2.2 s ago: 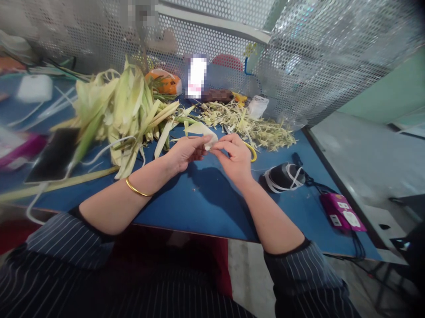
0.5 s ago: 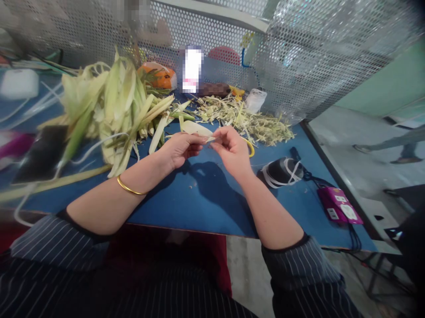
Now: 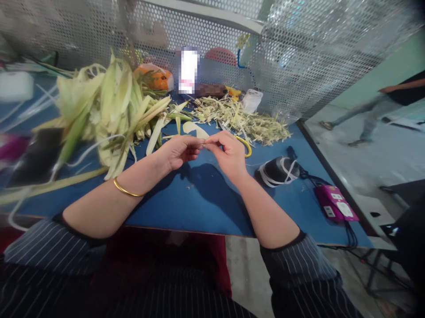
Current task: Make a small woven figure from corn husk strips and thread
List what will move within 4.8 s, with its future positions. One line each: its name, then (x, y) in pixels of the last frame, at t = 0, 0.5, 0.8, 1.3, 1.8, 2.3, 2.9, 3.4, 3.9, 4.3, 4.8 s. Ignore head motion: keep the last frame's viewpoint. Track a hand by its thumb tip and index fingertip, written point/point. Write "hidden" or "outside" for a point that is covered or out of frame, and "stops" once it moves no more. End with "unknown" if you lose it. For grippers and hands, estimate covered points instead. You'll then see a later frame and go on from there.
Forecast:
pale corn husk piece: (199, 133) (200, 134) (200, 132) (201, 137) (201, 140) (202, 143) (199, 134) (198, 133) (205, 133) (206, 135) (201, 133)
right hand: (206, 143)/(205, 146) (208, 143)/(207, 147) (209, 144)/(210, 147) (211, 145)/(216, 135) (210, 143)/(213, 139) (210, 144)/(212, 141) (212, 140)/(216, 141) (209, 142)/(207, 144) (213, 140)/(214, 143) (212, 141)/(215, 141) (210, 143)/(208, 143)

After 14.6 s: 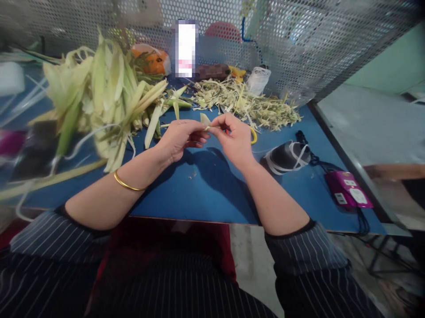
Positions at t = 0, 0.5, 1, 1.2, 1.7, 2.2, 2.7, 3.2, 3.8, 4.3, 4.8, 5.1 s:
pale corn husk piece: (206, 123) (210, 124) (208, 124) (209, 126) (209, 127) (207, 128) (210, 127) (208, 129) (212, 132) (207, 123) (203, 118) (197, 110)
red and yellow scissors: (253, 134) (253, 134) (253, 134) (253, 134) (253, 134) (253, 134) (253, 134) (253, 134) (253, 134) (232, 126) (249, 120) (232, 129)
left hand: (207, 127)/(207, 131) (209, 128)/(211, 129) (208, 122)/(205, 132) (208, 124)/(204, 130) (210, 126)/(209, 127) (211, 122)/(209, 128) (211, 130)/(214, 129) (210, 123)/(208, 131) (211, 132)/(209, 135) (205, 126)/(204, 128) (201, 121)/(201, 123) (195, 114)/(196, 116)
right hand: (210, 128)/(212, 130) (212, 129)/(215, 130) (210, 123)/(215, 120) (207, 126)/(212, 127) (211, 126)/(215, 126) (207, 128)/(212, 127) (209, 124)/(216, 123) (209, 129)/(213, 131) (218, 124)/(216, 125) (241, 135)/(242, 126) (241, 121)/(241, 122) (220, 130)/(225, 123)

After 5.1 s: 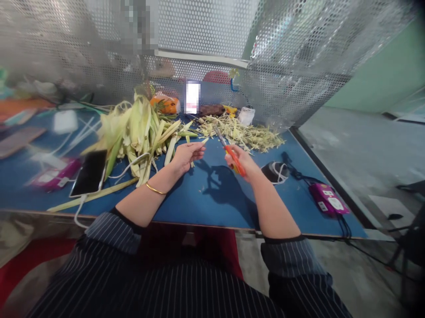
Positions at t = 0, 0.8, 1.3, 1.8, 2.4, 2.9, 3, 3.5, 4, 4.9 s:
pale corn husk piece: (205, 141) (201, 142) (202, 142) (205, 145) (210, 152) (222, 164) (223, 167) (220, 166) (212, 155) (201, 143)
red and yellow scissors: (230, 155) (221, 161) (225, 154) (223, 158) stops
black spool with white thread: (276, 173) (276, 173) (276, 173) (276, 173) (264, 171) (256, 164) (256, 164) (256, 160) (264, 163) (269, 162)
left hand: (203, 144)/(204, 145) (202, 143)/(202, 144) (204, 143)/(204, 146) (205, 146)/(206, 149) (211, 152)/(211, 155) (224, 165)/(225, 170) (225, 168)/(228, 173) (223, 166)/(221, 170) (213, 155)/(211, 158) (200, 145)/(202, 145)
right hand: (222, 156)/(224, 150) (212, 163)/(215, 159) (221, 157)/(226, 148) (251, 155)/(248, 158) (259, 146)/(258, 146) (228, 178)/(226, 180) (221, 184)/(220, 185) (248, 158)/(269, 150) (269, 167)/(262, 149) (239, 163)/(240, 158)

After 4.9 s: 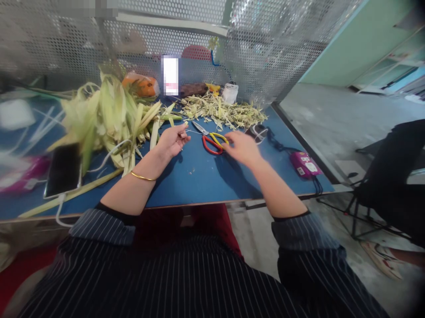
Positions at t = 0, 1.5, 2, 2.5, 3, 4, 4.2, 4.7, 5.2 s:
pale corn husk piece: (185, 125) (185, 125) (190, 124) (186, 122) (197, 131) (203, 128) (201, 131) (203, 128) (208, 123)
red and yellow scissors: (211, 139) (227, 149) (219, 144) (221, 150) stops
length of white thread: (196, 133) (192, 136) (194, 132) (195, 134) (205, 157) stops
cross-shaped corn husk figure: (171, 123) (171, 123) (171, 123) (171, 123) (171, 123) (176, 134) (178, 134) (199, 135) (198, 134)
left hand: (185, 126)/(187, 126) (185, 125)/(186, 127) (191, 126)/(191, 127) (188, 125)/(184, 127) (197, 131)/(196, 132) (178, 129)/(169, 132) (182, 133)/(177, 136) (199, 130)/(198, 137) (199, 133)/(198, 132)
right hand: (226, 142)/(227, 136) (219, 143)/(223, 151) (216, 139)/(217, 136) (204, 144)/(207, 145) (200, 129)/(198, 129) (205, 128)/(206, 129) (201, 131)/(203, 132) (203, 128)/(205, 129) (209, 125)/(209, 125)

